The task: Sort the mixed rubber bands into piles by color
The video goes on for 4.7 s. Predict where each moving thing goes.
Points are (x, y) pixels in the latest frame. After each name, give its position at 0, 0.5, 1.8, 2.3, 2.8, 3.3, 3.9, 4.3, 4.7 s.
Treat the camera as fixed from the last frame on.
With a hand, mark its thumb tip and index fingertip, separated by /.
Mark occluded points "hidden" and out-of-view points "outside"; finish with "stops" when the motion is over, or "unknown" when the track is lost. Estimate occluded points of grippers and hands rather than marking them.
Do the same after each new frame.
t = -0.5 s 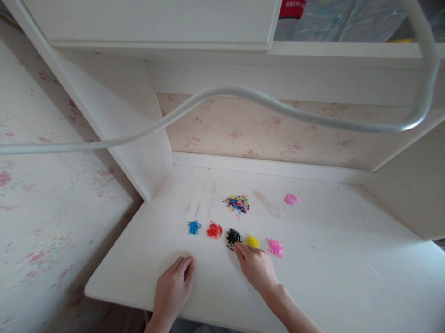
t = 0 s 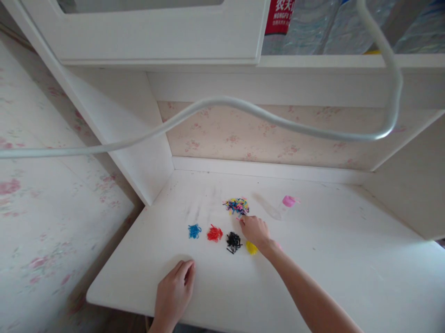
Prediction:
pink rubber band: (239, 219) (274, 237) hidden hidden hidden hidden hidden hidden hidden
black rubber band: hidden hidden (225, 204) (225, 203) (230, 239) hidden hidden hidden hidden
left hand: (192, 267)/(194, 266) (220, 268)/(221, 267) (224, 207)/(224, 206) (224, 204)/(224, 206) (230, 241)/(229, 243) (229, 247)/(231, 249) (204, 267)/(207, 265) (205, 271)/(209, 269) (206, 272)/(210, 270)
right hand: (242, 221)/(243, 223) (280, 242)/(276, 245) (289, 270)/(283, 270) (289, 271)/(282, 270) (287, 272)/(281, 271) (287, 272)/(281, 271) (265, 233)/(262, 234) (246, 216)/(245, 215) (245, 215)/(245, 216)

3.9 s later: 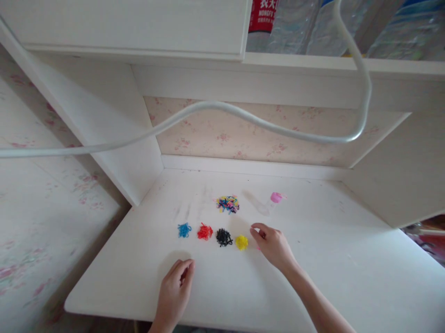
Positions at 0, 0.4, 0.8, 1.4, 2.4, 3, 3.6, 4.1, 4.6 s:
black rubber band: hidden (233, 210) (234, 211) (233, 212) (233, 218) (223, 238) hidden hidden hidden
left hand: (192, 266)/(196, 264) (194, 270)/(199, 267) (195, 270)/(199, 268) (195, 272)/(199, 271) (196, 273)/(199, 274) (197, 273)/(201, 275) (225, 237)/(226, 239) (240, 210)/(239, 209) (237, 208)/(236, 208)
right hand: (254, 229)/(251, 230) (236, 213)/(234, 213) (235, 212)/(235, 213) (238, 214)/(237, 213) (237, 222)/(236, 225) (226, 239)/(228, 241) (275, 270)/(271, 272) (279, 264)/(271, 268) (277, 265)/(271, 269)

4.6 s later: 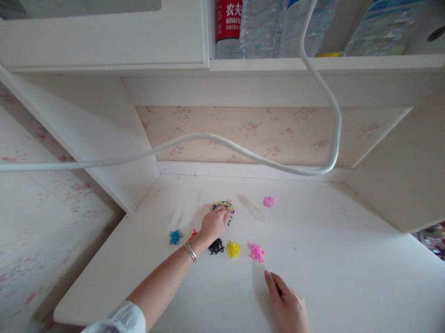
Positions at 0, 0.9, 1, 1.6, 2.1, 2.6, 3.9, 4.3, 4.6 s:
black rubber band: (229, 221) (227, 223) (227, 223) (227, 223) (225, 224) (212, 251) hidden hidden hidden
left hand: (228, 213)/(227, 214) (208, 250)/(209, 250) (207, 251)/(210, 250) (174, 277)/(177, 274) (176, 279)/(180, 276) (178, 280)/(182, 278) (185, 267)/(189, 267) (215, 267)/(224, 254) (217, 258)/(225, 250)
right hand: (267, 275)/(263, 279) (264, 276)/(261, 280) (264, 277)/(261, 280) (231, 229)/(232, 230) (227, 225)/(228, 230) (219, 253)/(219, 259) (226, 272)/(228, 260) (236, 297)/(230, 285) (236, 297)/(230, 287)

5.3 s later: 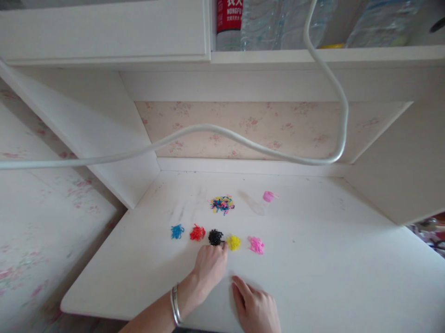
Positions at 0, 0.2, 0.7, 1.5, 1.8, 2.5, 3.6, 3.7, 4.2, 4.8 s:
yellow rubber band: hidden hidden hidden (214, 208) (212, 206) (233, 241) hidden hidden hidden hidden
black rubber band: hidden hidden hidden hidden hidden hidden (232, 207) (231, 207) (230, 212) (215, 234)
left hand: (221, 252)/(227, 247) (219, 252)/(225, 246) (222, 251)/(229, 244) (214, 211)/(212, 211) (211, 209)/(210, 211) (231, 245)/(231, 249) (167, 277)/(169, 270) (167, 277)/(170, 271) (168, 277)/(171, 273) (169, 277)/(173, 274)
right hand: (238, 287)/(231, 280) (238, 287)/(231, 280) (238, 287)/(232, 281) (239, 287)/(232, 282) (238, 286)/(232, 281) (238, 287)/(232, 284) (234, 211)/(233, 206) (231, 211)/(234, 207) (231, 214)/(230, 216) (220, 238)/(215, 238)

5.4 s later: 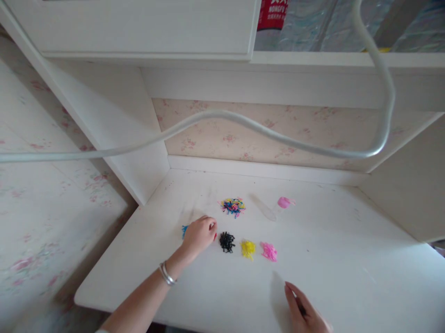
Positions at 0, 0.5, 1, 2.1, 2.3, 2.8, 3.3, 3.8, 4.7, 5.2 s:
pink rubber band: hidden (221, 202) (208, 207) (266, 247) hidden hidden hidden hidden hidden hidden
pink rubber band: hidden hidden hidden hidden hidden hidden (241, 213) (241, 212) (274, 251) hidden
left hand: (215, 224)/(216, 228) (219, 203)/(220, 205) (208, 207)/(208, 208) (263, 243)/(264, 247) (230, 236)/(232, 236) (175, 269)/(175, 269) (179, 268)/(180, 270) (179, 269)/(181, 271) (184, 271)/(183, 268) (183, 271)/(182, 270)
right hand: (286, 290)/(284, 287) (280, 288)/(276, 283) (278, 291)/(273, 284) (278, 292)/(271, 285) (278, 292)/(271, 286) (255, 238)/(250, 237) (243, 214)/(242, 215) (243, 212)/(242, 214) (280, 253)/(275, 256) (254, 220)/(251, 216)

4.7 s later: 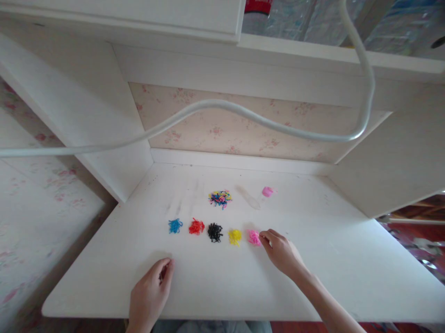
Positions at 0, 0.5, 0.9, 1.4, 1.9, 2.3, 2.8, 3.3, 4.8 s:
pink rubber band: hidden (235, 201) (233, 199) (237, 206) (258, 235) hidden hidden hidden hidden
pink rubber band: hidden hidden hidden hidden hidden hidden (213, 199) (212, 200) (256, 234)
left hand: (172, 264)/(171, 262) (171, 264)/(171, 264) (170, 265)/(170, 264) (171, 266)/(171, 264) (175, 268)/(174, 266) (204, 242)/(204, 244) (215, 204)/(214, 202) (213, 201)/(211, 202) (254, 236)/(255, 235)
right hand: (264, 237)/(259, 241) (241, 209)/(237, 206) (235, 203)/(233, 205) (240, 207)/(237, 210) (263, 236)/(258, 239) (275, 247)/(272, 249) stops

